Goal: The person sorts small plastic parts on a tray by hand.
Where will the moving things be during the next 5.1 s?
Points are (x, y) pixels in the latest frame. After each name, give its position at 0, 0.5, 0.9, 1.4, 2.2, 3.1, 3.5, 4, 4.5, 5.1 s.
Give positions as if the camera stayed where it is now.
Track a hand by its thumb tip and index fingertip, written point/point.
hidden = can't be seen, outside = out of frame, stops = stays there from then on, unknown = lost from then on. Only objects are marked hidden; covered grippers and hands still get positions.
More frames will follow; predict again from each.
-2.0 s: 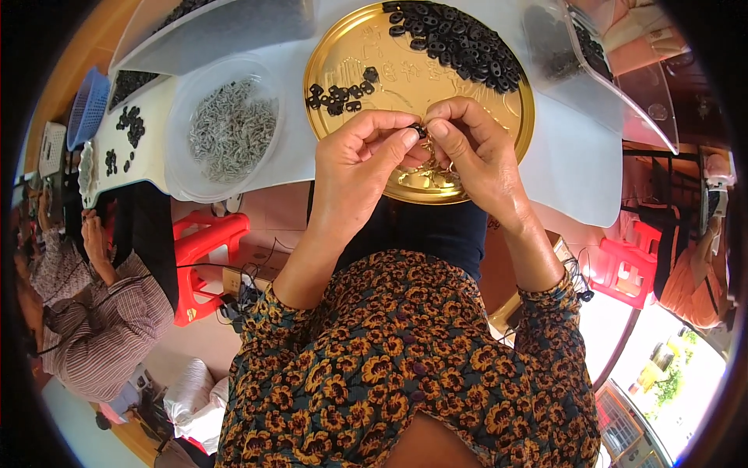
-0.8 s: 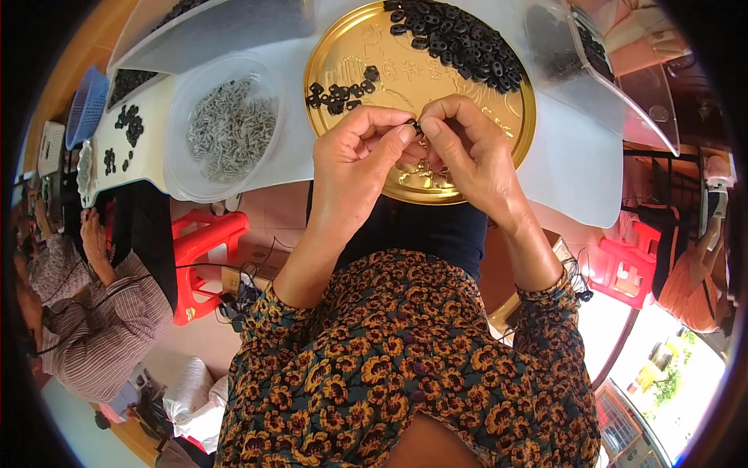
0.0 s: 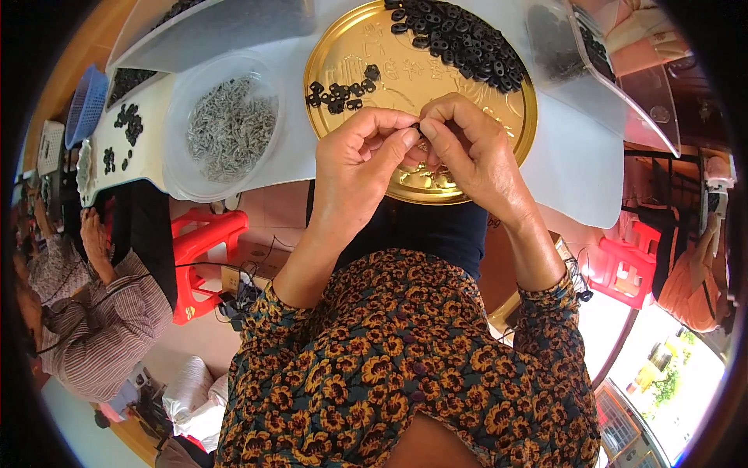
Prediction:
small black plastic insert: (417, 128) (411, 125) (417, 131) (418, 127) (423, 138) (423, 128) (404, 115) (379, 126) (386, 126) (406, 127)
black oval plastic shell: hidden hidden hidden hidden hidden hidden (421, 42) (417, 68) (413, 74) (429, 95)
left hand: (411, 132)/(415, 123) (406, 128)/(409, 116) (414, 136)/(413, 124) (414, 131)/(414, 122) (417, 143)/(419, 136) (423, 131)/(423, 124) (399, 119)/(401, 109) (374, 131)/(374, 117) (382, 130)/(382, 116) (399, 133)/(401, 113)
right hand: (426, 126)/(433, 127) (436, 120)/(436, 120) (434, 130)/(439, 124) (438, 128)/(443, 124) (433, 142)/(440, 135) (436, 129)/(443, 122) (445, 55)/(437, 42) (426, 71)/(428, 62) (426, 81)/(423, 68) (443, 108)/(436, 89)

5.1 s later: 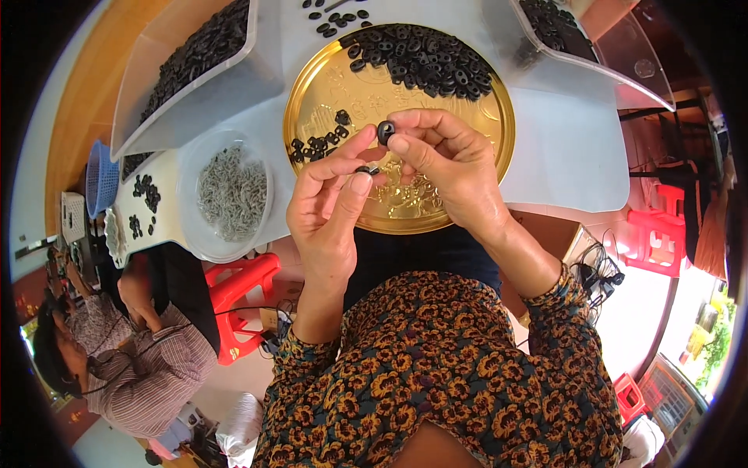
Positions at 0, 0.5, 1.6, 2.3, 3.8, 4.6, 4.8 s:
small black plastic insert: (367, 171) (373, 167) stops
black oval plastic shell: (386, 131) (396, 131) (388, 149) (407, 135) (400, 146) stops
right hand: (400, 141)/(393, 122) (408, 147)/(405, 124) (403, 153)/(400, 136) (416, 145)/(412, 131) (411, 156)/(406, 136) stops

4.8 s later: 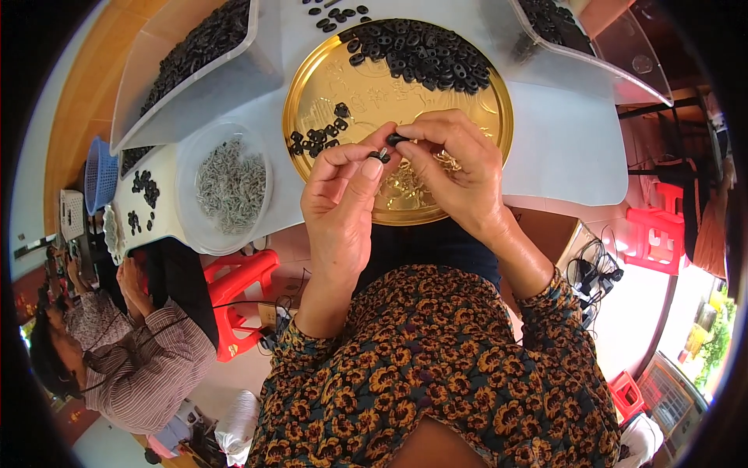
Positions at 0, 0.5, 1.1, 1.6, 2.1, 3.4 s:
small black plastic insert: (379, 157) (379, 160) (387, 161) (384, 159) (391, 159) (395, 152)
left hand: (372, 164)/(373, 145) (375, 167)/(372, 148) (378, 168)/(379, 148) (378, 166)/(378, 146) (382, 163)/(383, 146) (388, 157)/(385, 150)
right hand: (407, 148)/(407, 128) (411, 149)/(412, 129) (415, 146)/(409, 127) (421, 143)/(419, 118) (420, 146)/(419, 126) (411, 150)/(409, 137)

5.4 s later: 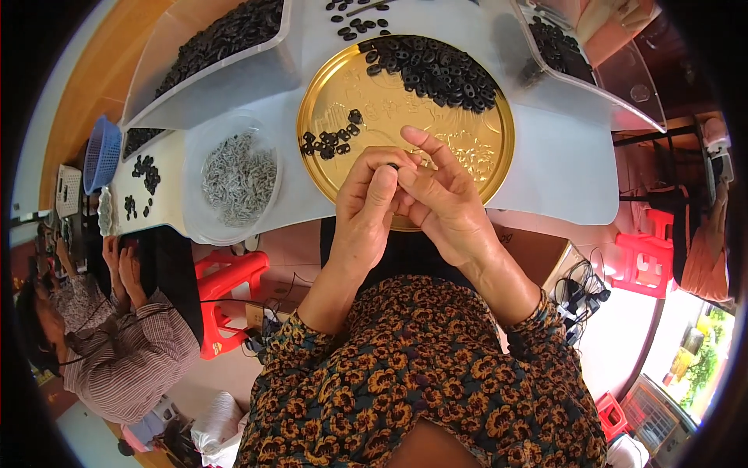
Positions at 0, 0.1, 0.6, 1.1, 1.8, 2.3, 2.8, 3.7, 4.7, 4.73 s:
small black plastic insert: (392, 167) (394, 166) (404, 156) (406, 157) (634, 214) hidden hidden hidden hidden hidden
black oval plastic shell: (393, 167) (395, 165) (406, 155) (406, 156) (634, 214) hidden hidden hidden hidden hidden
black oval plastic shell: hidden hidden hidden hidden hidden hidden hidden (424, 89) (403, 136) (403, 139)
left hand: (387, 169)/(407, 169) (385, 166)/(405, 166) (385, 172)/(389, 157) (396, 172)/(392, 147) (405, 170)/(407, 160) (382, 153)/(386, 143) (341, 165)/(340, 155) (382, 182)/(384, 170) (383, 149)/(385, 131) (385, 150)/(387, 131)
right hand: (412, 167)/(408, 136) (410, 169)/(408, 136) (417, 165)/(415, 144) (420, 168)/(414, 148) (635, 221)/(636, 212) (544, 174)/(539, 172) (552, 169)/(548, 167) (431, 78)/(427, 74) (416, 130)/(406, 129) (416, 133)/(406, 130)

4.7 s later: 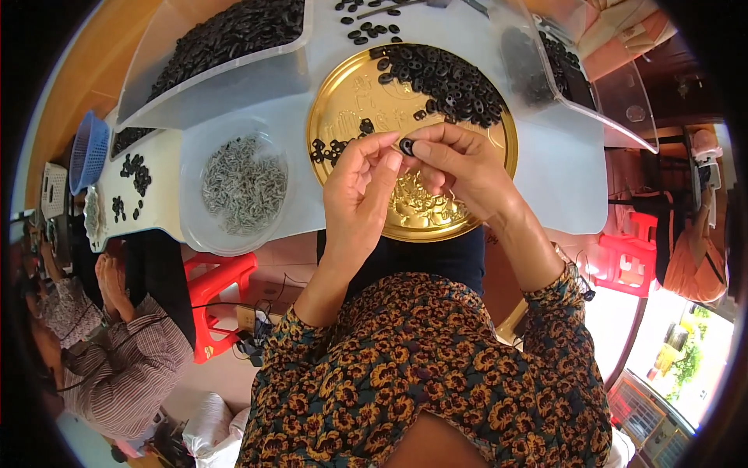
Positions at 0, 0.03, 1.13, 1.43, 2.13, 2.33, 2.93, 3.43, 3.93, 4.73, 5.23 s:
black oval plastic shell: (408, 146) (407, 149) hidden hidden hidden (437, 150) stops
small black plastic insert: (420, 115) (420, 115) (400, 138) (394, 144) (405, 176) (408, 186) (447, 236) (441, 244) (389, 228) (378, 202) (378, 198)
left hand: (392, 159)/(394, 142) (394, 160)/(396, 142) (374, 174)/(379, 160) (381, 167)/(382, 149) (409, 188)/(412, 174) (402, 192)/(401, 181) (436, 240)/(440, 223) (434, 253)/(442, 238) (383, 235)/(385, 220) (371, 206)/(374, 195) unknown
right hand: (422, 142)/(412, 140) (423, 145)/(412, 141) (420, 124)/(425, 115) (404, 144)/(399, 134) (421, 164)/(409, 156) (420, 190)/(411, 180) (450, 250)/(452, 234) (449, 244)/(448, 229) (454, 167)/(452, 162) (445, 154)/(449, 150) (442, 161)/(444, 155)

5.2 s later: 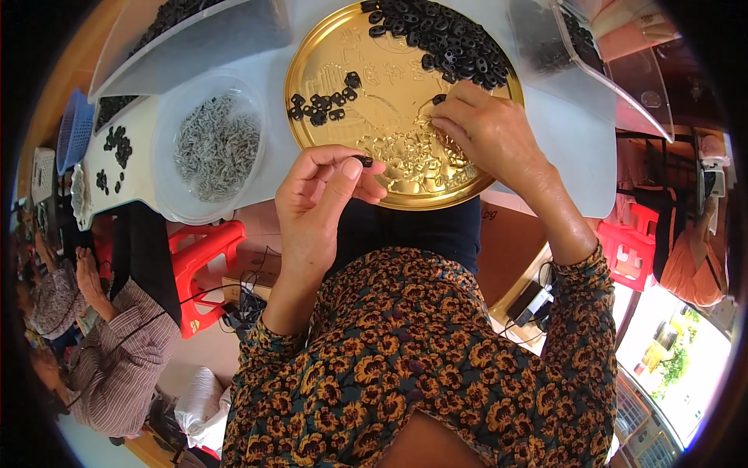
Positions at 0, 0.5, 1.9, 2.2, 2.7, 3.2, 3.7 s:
small black plastic insert: (366, 158) (367, 153) (396, 135) stops
right hand: (444, 123)/(446, 116) (449, 125)/(453, 118) (414, 130)/(404, 125) (418, 125)/(412, 124) (418, 124)/(416, 126) (414, 130)/(414, 131) (416, 130)/(411, 129)

